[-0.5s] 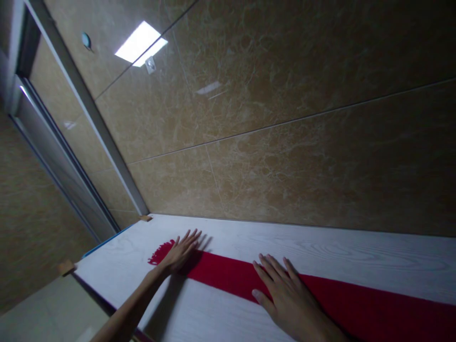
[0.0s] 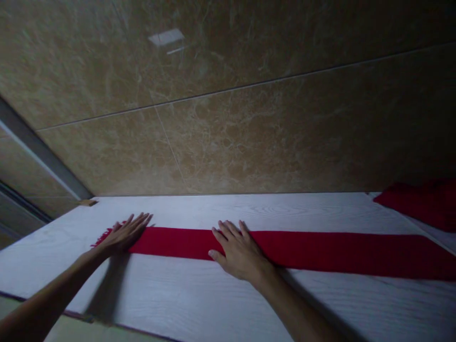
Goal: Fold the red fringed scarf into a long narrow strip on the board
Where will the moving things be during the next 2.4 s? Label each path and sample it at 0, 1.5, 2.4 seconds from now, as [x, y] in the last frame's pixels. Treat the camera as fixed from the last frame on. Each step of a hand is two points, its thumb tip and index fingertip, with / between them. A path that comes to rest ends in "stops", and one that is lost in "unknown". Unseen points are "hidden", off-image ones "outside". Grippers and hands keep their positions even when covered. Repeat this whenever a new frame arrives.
right hand: [206, 250]/[210, 228] [397, 247]/[375, 225] [382, 233]/[368, 218]

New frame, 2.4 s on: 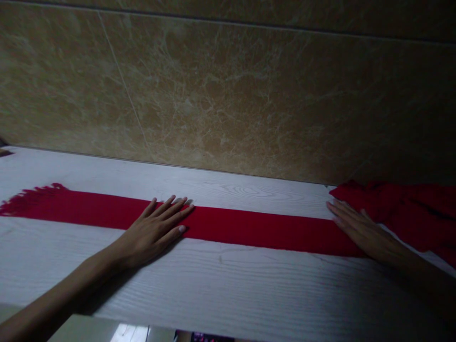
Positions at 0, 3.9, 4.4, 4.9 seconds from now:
right hand: [332, 219]/[324, 206] [333, 231]/[326, 216] [329, 225]/[323, 209] [309, 225]/[303, 207]

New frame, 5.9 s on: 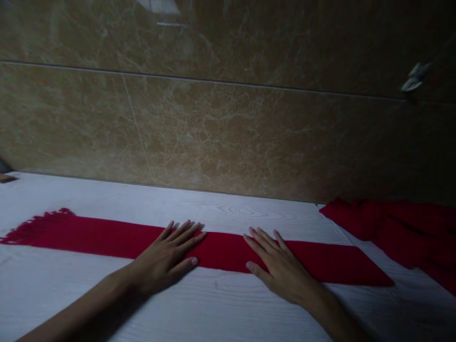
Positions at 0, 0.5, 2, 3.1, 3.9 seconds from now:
left hand: [195, 258]/[205, 230] [226, 251]/[230, 227] [252, 216]/[237, 230] [256, 223]/[239, 235] [255, 224]/[238, 238]
right hand: [247, 263]/[244, 236] [230, 252]/[230, 228] [249, 234]/[267, 241] [251, 230]/[267, 239] [253, 231]/[269, 240]

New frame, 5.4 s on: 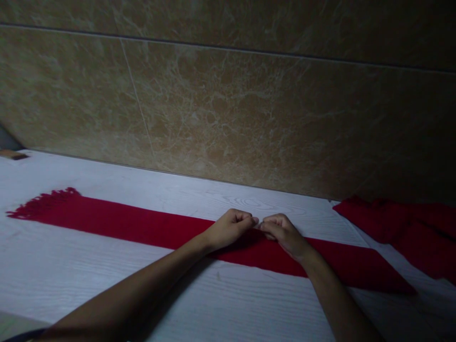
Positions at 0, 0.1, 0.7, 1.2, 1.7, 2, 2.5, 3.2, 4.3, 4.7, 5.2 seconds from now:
left hand: [261, 218]/[242, 230] [262, 220]/[243, 232] [260, 222]/[244, 233] [260, 221]/[244, 233] [262, 222]/[244, 233] [261, 221]/[245, 233] [265, 241]/[267, 237] [277, 279]/[270, 228] [276, 281]/[270, 228] [275, 278]/[270, 228] [267, 288]/[268, 222]
right hand: [260, 225]/[275, 235] [259, 225]/[275, 234] [258, 227]/[276, 235] [258, 227]/[276, 235] [259, 228]/[276, 236] [259, 227]/[275, 236] [271, 224]/[263, 220] [334, 256]/[326, 236] [350, 257]/[337, 238] [342, 248]/[336, 229] [250, 245]/[253, 218]

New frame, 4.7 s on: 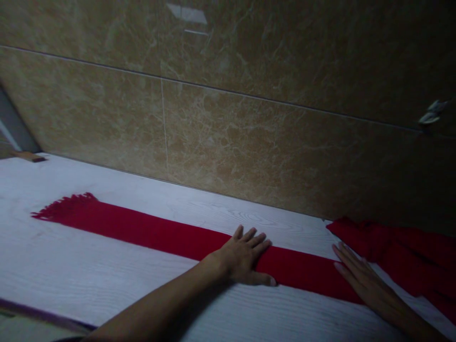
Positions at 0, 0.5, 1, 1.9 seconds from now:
left hand: [280, 286]/[273, 242] [272, 295]/[271, 236] [206, 256]/[216, 225] [121, 217]/[134, 204]
right hand: [336, 265]/[330, 247] [255, 257]/[257, 231] [214, 256]/[221, 226] [187, 253]/[196, 226]

